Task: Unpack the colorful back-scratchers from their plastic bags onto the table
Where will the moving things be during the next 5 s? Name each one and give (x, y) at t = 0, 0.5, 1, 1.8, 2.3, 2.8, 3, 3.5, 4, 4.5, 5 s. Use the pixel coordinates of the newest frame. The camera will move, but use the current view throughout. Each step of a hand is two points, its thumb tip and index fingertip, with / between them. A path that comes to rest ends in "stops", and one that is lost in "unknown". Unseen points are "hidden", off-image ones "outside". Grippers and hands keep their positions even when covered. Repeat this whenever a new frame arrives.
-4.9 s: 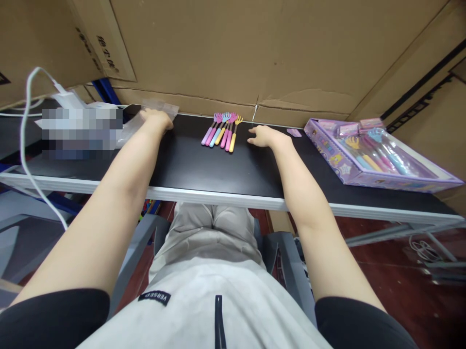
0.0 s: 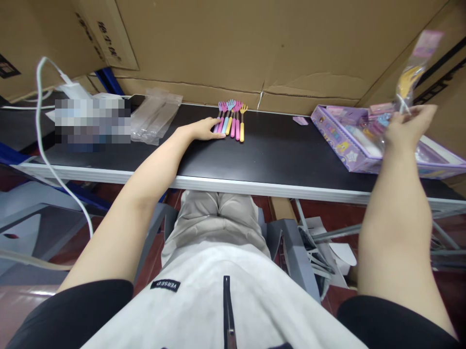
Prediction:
yellow back-scratcher: (404, 92) (376, 80) (337, 63) (266, 111) (266, 112) (269, 110) (268, 110) (264, 108) (254, 110) (235, 96) (217, 110)
clear plastic bag: (409, 80) (385, 70) (352, 57) (273, 109) (273, 110) (276, 109) (276, 108) (273, 104) (268, 111) (270, 108) (281, 116)
pink label card: (428, 43) (433, 41) (440, 37) (320, 106) (317, 110) (320, 112) (324, 105) (321, 94) (303, 108) (308, 109) (320, 108)
left hand: (225, 137)/(225, 123) (227, 137)/(224, 120) (231, 130)/(230, 113) (236, 124)/(238, 123) (233, 118)/(236, 108) (240, 122)/(243, 116) (244, 122)/(238, 120) (238, 118)/(235, 118) (231, 104)/(229, 109) (204, 81)/(210, 88) (182, 85)/(191, 94)

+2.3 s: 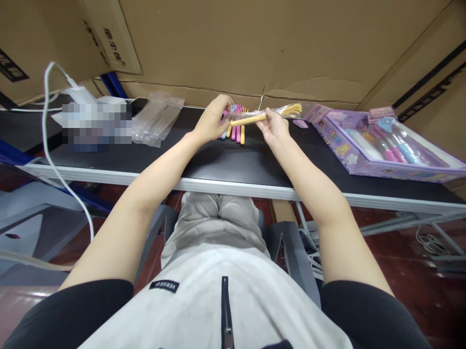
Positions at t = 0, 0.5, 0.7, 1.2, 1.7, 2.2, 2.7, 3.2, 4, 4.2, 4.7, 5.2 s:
yellow back-scratcher: (267, 115) (269, 114) (268, 114) (264, 112) (254, 114) (235, 100) (218, 113) (202, 102) (214, 120) (214, 120) (215, 120) hidden
clear plastic bag: (273, 113) (276, 113) (276, 112) (273, 108) (268, 115) (270, 111) (281, 119) (282, 117) (278, 118) (272, 126) (260, 143) (252, 154)
pink label card: (316, 113) (319, 116) (323, 109) (320, 98) (302, 112) (308, 113) (319, 112) (321, 113) (314, 106) (302, 99) (273, 105) (247, 107)
left hand: (234, 121)/(237, 111) (241, 125)/(243, 119) (245, 125)/(239, 123) (239, 121)/(235, 121) (232, 108)/(230, 112) (206, 85)/(211, 92) (185, 89)/(193, 98) (167, 91)/(178, 91) (215, 132)/(219, 132) (214, 132)/(220, 131) (213, 134)/(219, 127) unknown
right hand: (268, 96)/(270, 110) (274, 94)/(275, 109) (274, 94)/(271, 108) (278, 91)/(268, 105) (297, 103)/(282, 104) (300, 108)/(295, 103) (314, 108)/(308, 107) (317, 107)/(309, 106) (311, 102)/(303, 105) (300, 100)/(295, 104) (272, 107)/(277, 107) (246, 107)/(251, 112)

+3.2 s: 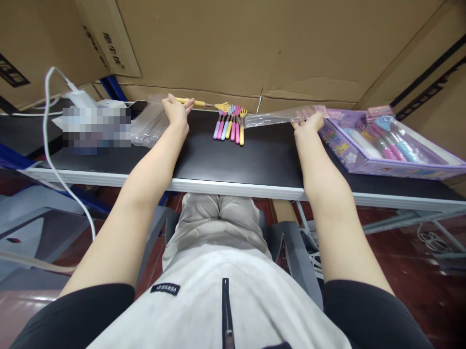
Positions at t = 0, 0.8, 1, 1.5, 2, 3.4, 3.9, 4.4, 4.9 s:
yellow back-scratcher: (201, 104) (213, 121) (213, 122) (215, 121) hidden hidden hidden hidden (214, 122)
clear plastic bag: (280, 117) (276, 118) (271, 127) (259, 143) (252, 154) (216, 157) (208, 160) (209, 158) (203, 154)
pink label card: (320, 112) (312, 106) (300, 99) (272, 106) (245, 109) (234, 113) (233, 120) (232, 118) (237, 113)
left hand: (166, 93)/(177, 94) (215, 133)/(218, 133) (214, 133)/(219, 132) (212, 135)/(219, 128) unknown
right hand: (315, 107)/(307, 106) (309, 102)/(301, 105) (298, 100)/(293, 104) (271, 108)/(276, 108) (245, 108)/(250, 113) (236, 116)/(239, 116) (228, 123)/(238, 127) (228, 121)/(237, 126) (238, 113)/(240, 119)

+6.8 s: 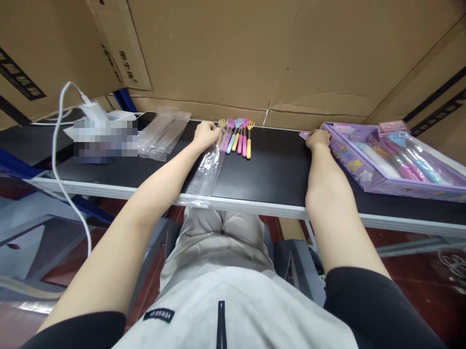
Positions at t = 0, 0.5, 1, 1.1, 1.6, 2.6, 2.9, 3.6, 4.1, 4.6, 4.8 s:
clear plastic bag: (208, 169) (207, 169) (208, 167) (215, 164) (228, 150) (236, 130) (186, 119) (176, 129) (170, 135) stops
left hand: (216, 132)/(217, 136) (218, 133)/(219, 136) (224, 132)/(224, 135) (228, 132)/(226, 135) (244, 134)/(237, 122) (236, 142)/(237, 120) (211, 122)/(199, 107) unknown
right hand: (309, 139)/(306, 136) (282, 133)/(285, 127) (233, 130)/(238, 134) (234, 127)/(241, 133) (255, 118)/(261, 124) (272, 122)/(272, 121) (256, 145)/(256, 139) stops

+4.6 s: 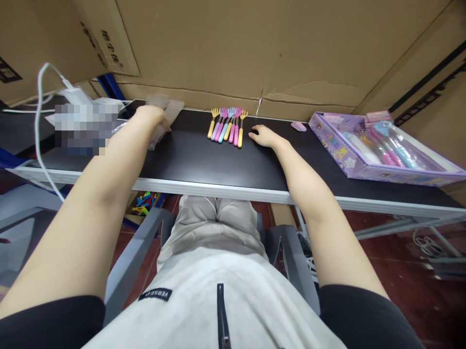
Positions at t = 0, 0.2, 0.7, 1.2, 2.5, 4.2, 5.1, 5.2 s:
blue back-scratcher: hidden hidden hidden hidden hidden (257, 104) (264, 116) (264, 116)
clear plastic bag: hidden hidden hidden hidden hidden (258, 98) (273, 114) (273, 114)
pink-purple label card: hidden hidden hidden hidden hidden (262, 70) (318, 110) (317, 107)
left hand: (201, 113)/(183, 114) (187, 126)/(167, 118) (175, 123)/(164, 108) (203, 98)/(207, 102) (207, 108)/(204, 111) (232, 130)/(231, 133) (235, 123)/(226, 123) (235, 124)/(226, 124)
right hand: (249, 134)/(250, 128) (249, 134)/(250, 128) (249, 134)/(249, 128) (249, 134)/(250, 128) (359, 162)/(373, 152) (254, 105)/(251, 107) (247, 99)/(247, 111) (246, 99)/(246, 112)

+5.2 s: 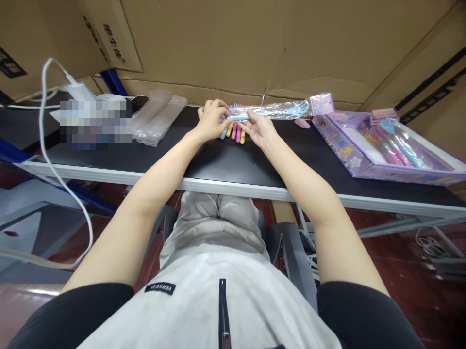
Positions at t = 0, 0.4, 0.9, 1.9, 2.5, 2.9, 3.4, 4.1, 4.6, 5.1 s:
blue back-scratcher: (268, 112) (260, 111) (255, 115) (224, 115) stops
clear plastic bag: (277, 111) (269, 109) (264, 113) (287, 111) (243, 147) (229, 153) (231, 158) (227, 156) (224, 150) (226, 141)
pink-purple label card: (322, 104) (311, 95) (299, 103) (330, 112) (249, 102) (232, 105) (236, 111) (232, 114) (271, 101) hidden
left hand: (238, 121)/(229, 120) (232, 121)/(227, 119) (227, 123)/(226, 119) (222, 123)/(218, 123) (228, 101)/(226, 118) (230, 111)/(224, 118) (237, 119)/(229, 122) (222, 119)/(222, 120) (217, 116)/(217, 117) (211, 112)/(212, 114)
right hand: (249, 95)/(249, 108) (281, 85)/(266, 95) (288, 105)/(281, 103) (321, 106)/(314, 101) (247, 98)/(251, 110) (233, 112)/(243, 115) (238, 109)/(241, 106) (231, 113)/(239, 118) (276, 102)/(274, 102) unknown

